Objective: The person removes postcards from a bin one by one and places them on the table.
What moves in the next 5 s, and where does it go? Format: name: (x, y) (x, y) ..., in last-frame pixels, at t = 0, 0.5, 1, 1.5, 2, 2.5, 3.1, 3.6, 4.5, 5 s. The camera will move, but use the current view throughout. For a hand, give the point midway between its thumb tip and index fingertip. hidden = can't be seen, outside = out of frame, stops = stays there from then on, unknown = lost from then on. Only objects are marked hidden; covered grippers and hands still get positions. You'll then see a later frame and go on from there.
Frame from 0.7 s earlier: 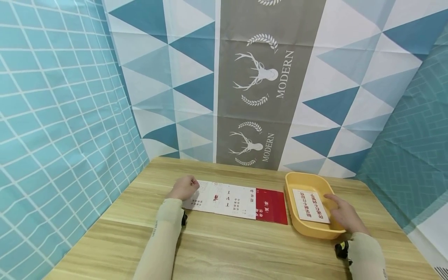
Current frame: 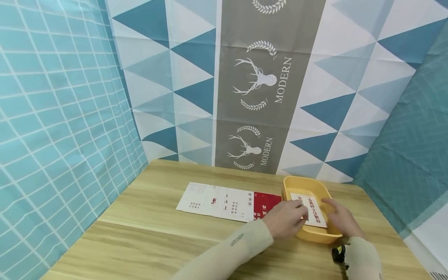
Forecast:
white postcard with two lines of red Chinese text: (310, 210) (310, 210) (308, 205) (314, 203) (314, 204) (316, 207) (314, 202) (312, 190) (278, 188) (217, 179)
left hand: (301, 222) (304, 226) (302, 221) (305, 205) (302, 203) (306, 211) (308, 214) (301, 189) (266, 185) (207, 175)

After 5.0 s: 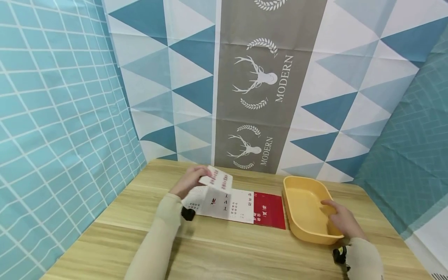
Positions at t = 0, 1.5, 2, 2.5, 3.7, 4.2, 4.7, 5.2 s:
white postcard with two lines of red Chinese text: (217, 180) (185, 194) stops
left hand: (207, 176) (172, 189) (171, 191) stops

